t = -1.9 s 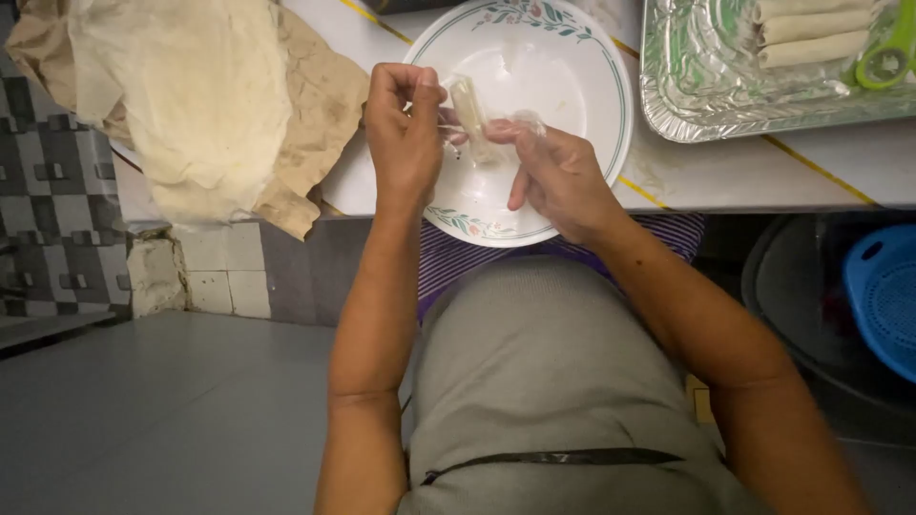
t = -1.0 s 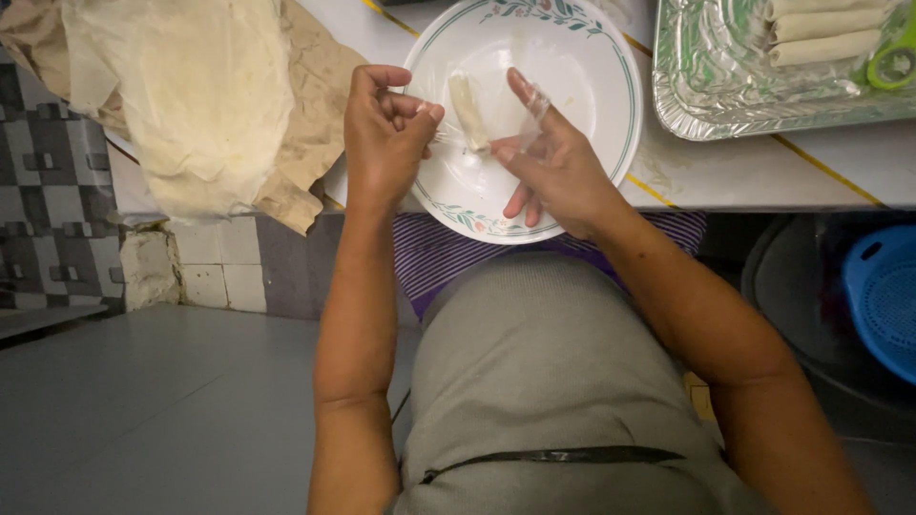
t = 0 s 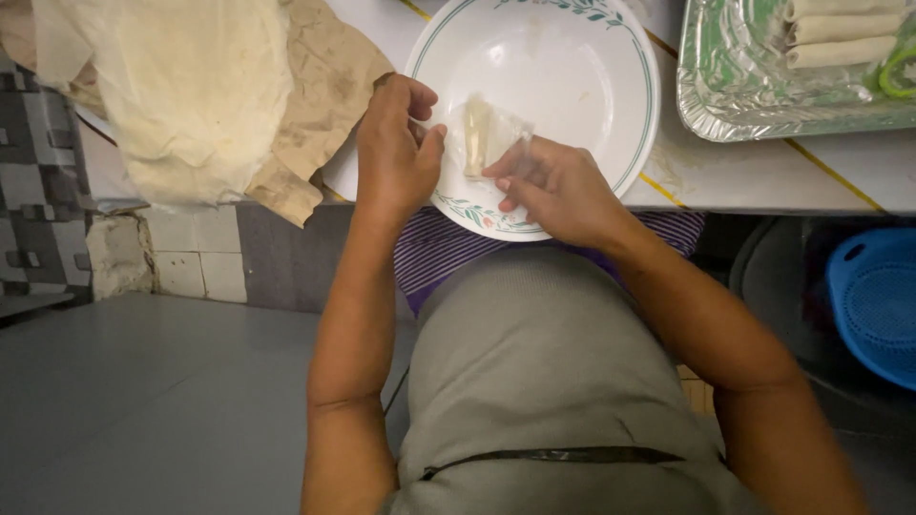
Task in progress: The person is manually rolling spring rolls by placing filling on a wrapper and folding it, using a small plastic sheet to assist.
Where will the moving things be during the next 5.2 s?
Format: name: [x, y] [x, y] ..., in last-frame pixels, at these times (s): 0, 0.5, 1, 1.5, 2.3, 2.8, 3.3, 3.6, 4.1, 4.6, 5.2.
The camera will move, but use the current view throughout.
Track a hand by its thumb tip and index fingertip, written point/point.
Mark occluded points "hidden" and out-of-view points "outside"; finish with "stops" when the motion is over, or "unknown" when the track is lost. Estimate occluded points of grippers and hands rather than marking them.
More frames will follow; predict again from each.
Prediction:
pale spring roll: [477, 136] [477, 143] [482, 127] [485, 132] [489, 127] [490, 138] [473, 139] [457, 156] [441, 160] [422, 163] [429, 160]
small clear plastic sheet: [485, 139] [484, 145] [499, 128] [504, 133] [507, 125] [501, 139] [487, 135] [469, 149] [455, 159] [443, 170] [443, 166]
left hand: [434, 130]/[429, 110] [434, 124]/[424, 108] [441, 119]/[427, 137] [441, 94]/[433, 110] [440, 82]/[428, 67] [441, 96]/[429, 70] [420, 113]/[408, 96] [403, 128]/[394, 108] [394, 123]/[390, 99] [379, 118]/[373, 103] [383, 132]/[369, 115]
right hand: [500, 182]/[489, 178] [490, 176]/[488, 155] [533, 134]/[538, 76] [518, 161]/[525, 165] [537, 145]/[523, 164] [511, 181]/[503, 185] [513, 162]/[500, 165] [493, 170]/[480, 188] [487, 183]/[480, 198] [488, 208]/[449, 155] [466, 186]/[462, 161]

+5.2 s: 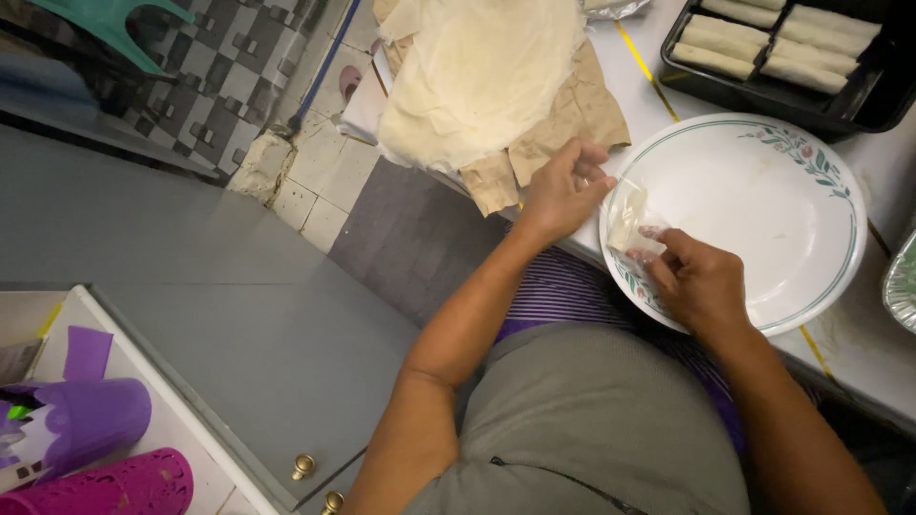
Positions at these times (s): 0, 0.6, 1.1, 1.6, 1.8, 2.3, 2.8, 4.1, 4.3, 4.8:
pale spring roll: [627, 219] [625, 219] [637, 220] [642, 217] [636, 219] [645, 216] [711, 217] [691, 230] stops
small clear plastic sheet: [635, 229] [638, 229] [648, 234] [655, 233] [650, 229] [653, 229] [720, 227] [695, 245] stops
left hand: [613, 180]/[605, 163] [609, 186]/[607, 165] [619, 182]/[618, 160] [621, 182]/[621, 163] [601, 176]/[605, 160] [635, 180]/[629, 161] [677, 177]/[678, 156] [671, 191]/[683, 164] [670, 190]/[682, 163] [713, 317]/[716, 277]
right hand: [639, 255]/[647, 234] [634, 256]/[648, 215] [656, 259]/[666, 254] [688, 265]/[683, 243] [662, 250]/[682, 251] [643, 256]/[678, 252] [756, 229]/[781, 243] [685, 265]/[717, 240] [668, 263]/[722, 243] [675, 268]/[716, 238]

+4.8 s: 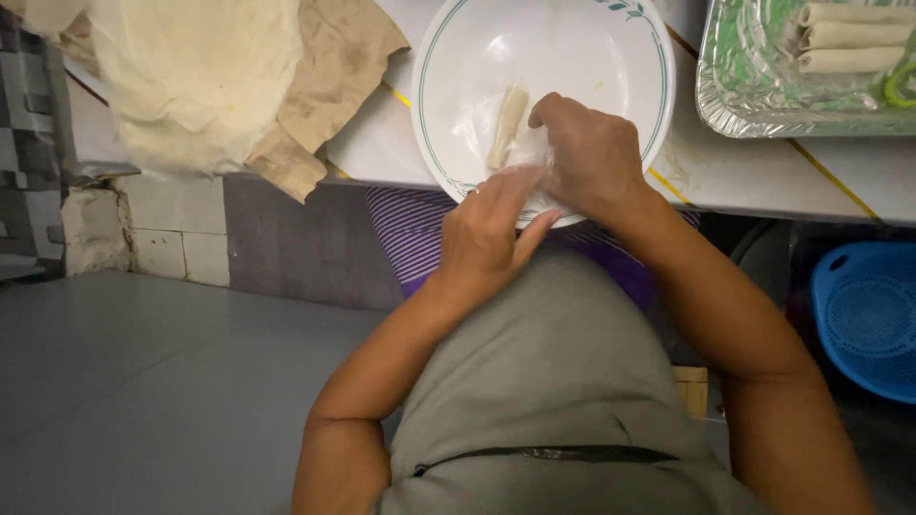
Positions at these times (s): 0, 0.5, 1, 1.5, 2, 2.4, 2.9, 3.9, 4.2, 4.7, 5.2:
pale spring roll: [507, 126] [507, 123] [503, 127] [510, 115] [513, 115] [510, 117] [514, 120] [530, 119] [533, 117] [530, 124] [521, 129]
small clear plastic sheet: [517, 142] [515, 143] [515, 157] [518, 146] [523, 149] [519, 148] [529, 150] [540, 130] [544, 127] [538, 153] [542, 156]
left hand: [556, 214]/[540, 173] [531, 206]/[528, 172] [531, 217]/[540, 218] [486, 176]/[514, 181] [510, 185]/[514, 190] [513, 191]/[518, 194] [507, 165]/[480, 123] [491, 78]/[481, 90] [495, 63]/[477, 80] [517, 192]/[513, 160] [535, 197]/[537, 186]
right hand: [515, 170]/[536, 122] [529, 158]/[547, 126] [488, 152]/[542, 124] [537, 133]/[553, 120] [567, 120]/[548, 112] [558, 109]/[545, 108] [510, 152]/[557, 114] [576, 126]/[574, 102] [575, 98]/[583, 90] [539, 171]/[560, 114] [551, 162]/[560, 117]

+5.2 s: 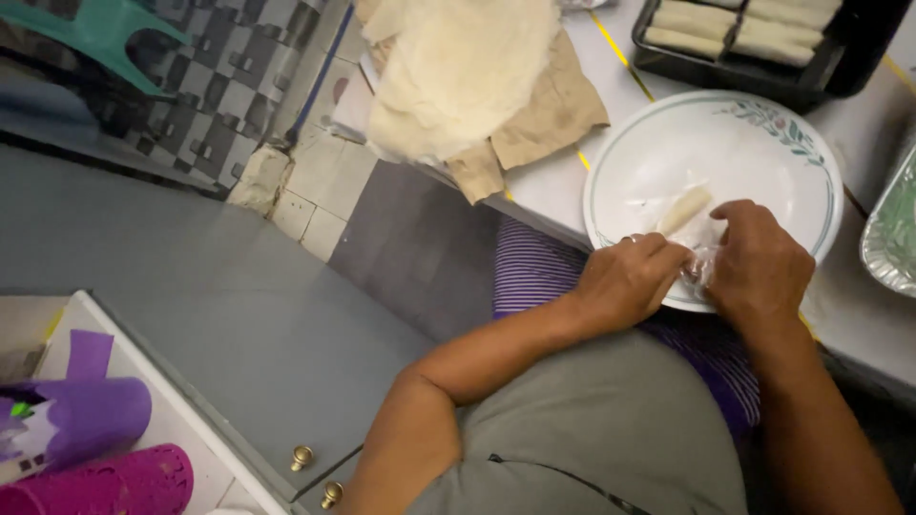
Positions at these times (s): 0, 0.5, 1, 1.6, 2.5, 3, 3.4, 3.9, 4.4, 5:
pale spring roll: [683, 212] [682, 212] [681, 212] [683, 213] [688, 209] [698, 211] [698, 205] [699, 213] [721, 209] [715, 211]
small clear plastic sheet: [693, 240] [691, 236] [689, 240] [693, 239] [692, 239] [695, 232] [697, 230] [711, 240] [729, 226] [720, 224]
left hand: [677, 268]/[683, 260] [669, 268]/[679, 263] [662, 276]/[677, 244] [672, 266]/[674, 262] [667, 258]/[676, 252] [684, 262]/[685, 257] [679, 254]/[680, 259] [687, 194]/[686, 169] [693, 177]/[681, 184] [677, 158]/[665, 170]
right hand: [694, 251]/[720, 216] [718, 244]/[724, 219] [723, 252]/[722, 216] [736, 243]/[723, 211] [735, 242]/[723, 215] [698, 240]/[725, 220] [670, 219]/[724, 216] [724, 236]/[739, 241] [759, 211]/[781, 229] [751, 228]/[769, 218]

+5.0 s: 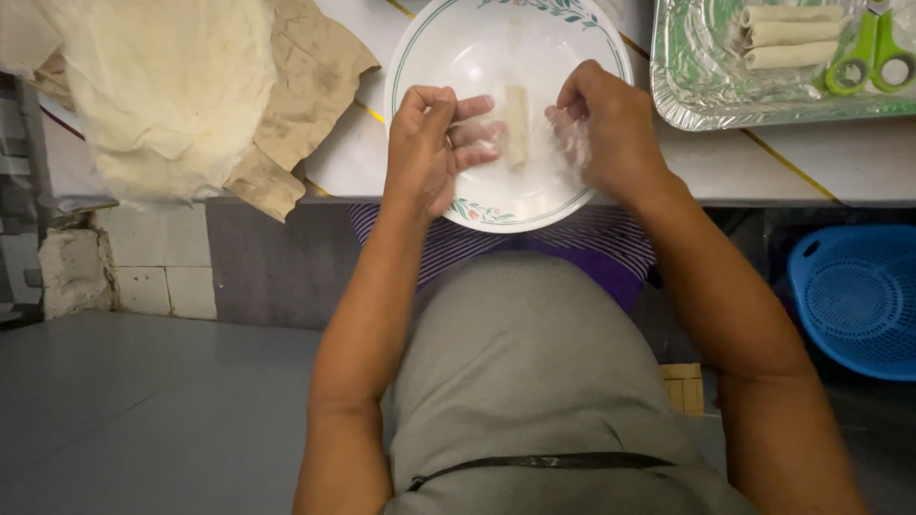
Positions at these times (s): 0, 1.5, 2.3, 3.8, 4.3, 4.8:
pale spring roll: [517, 126] [492, 134] [481, 125] [488, 140] [492, 138] [495, 134]
small clear plastic sheet: [527, 137] [508, 146] [497, 150] [503, 160] [509, 168] [502, 153]
left hand: [450, 88]/[450, 103] [449, 110]/[451, 97] [439, 123]/[425, 100] [525, 220]/[511, 189] [490, 199]/[494, 195] [499, 197]/[503, 199]
right hand: [558, 126]/[567, 111] [536, 143]/[531, 123] [505, 141]/[516, 131] [525, 165]/[530, 153] [528, 166]/[528, 155] [521, 162]/[535, 154]

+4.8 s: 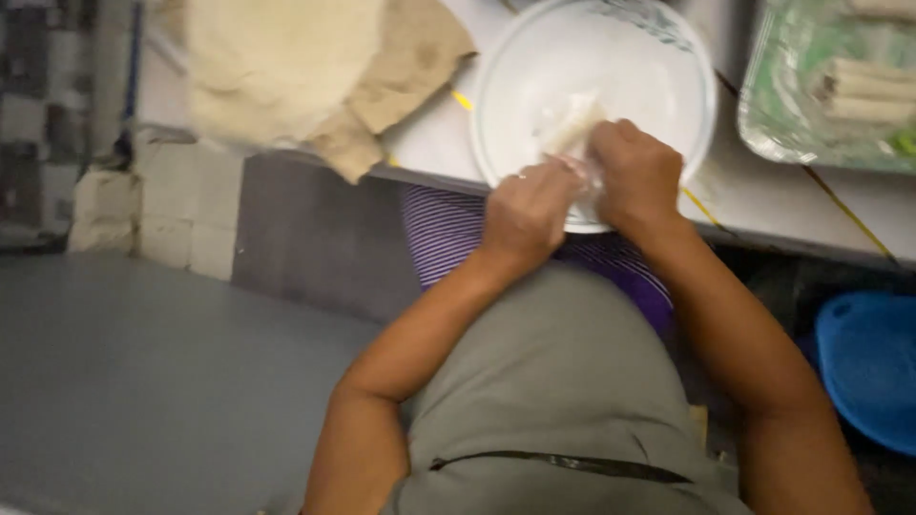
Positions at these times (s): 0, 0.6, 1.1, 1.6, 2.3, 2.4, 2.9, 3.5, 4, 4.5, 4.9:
pale spring roll: [574, 129] [573, 125] [568, 128] [572, 129] [573, 134] [581, 133] [588, 139] [596, 139] [607, 135] [598, 144] [589, 142]
small clear plastic sheet: [577, 149] [573, 150] [574, 156] [578, 159] [592, 156] [601, 156] [606, 151] [615, 157] [619, 155] [619, 161] [607, 158]
left hand: [574, 185]/[576, 189] [577, 181]/[576, 186] [555, 178]/[577, 176] [564, 192]/[577, 192] [564, 118]/[555, 119] [571, 114]/[565, 119] [581, 123]/[560, 97] [585, 118]/[568, 89] [568, 116]/[550, 102] [582, 102]/[578, 113] [566, 98]/[558, 118]
right hand: [585, 164]/[603, 157] [587, 154]/[595, 153] [611, 164]/[599, 148] [552, 154]/[600, 151] [595, 143]/[614, 145] [603, 136]/[619, 136] [592, 146]/[618, 127] [601, 176]/[606, 118] [600, 167]/[610, 90] [602, 156]/[595, 104] [590, 155]/[589, 109]

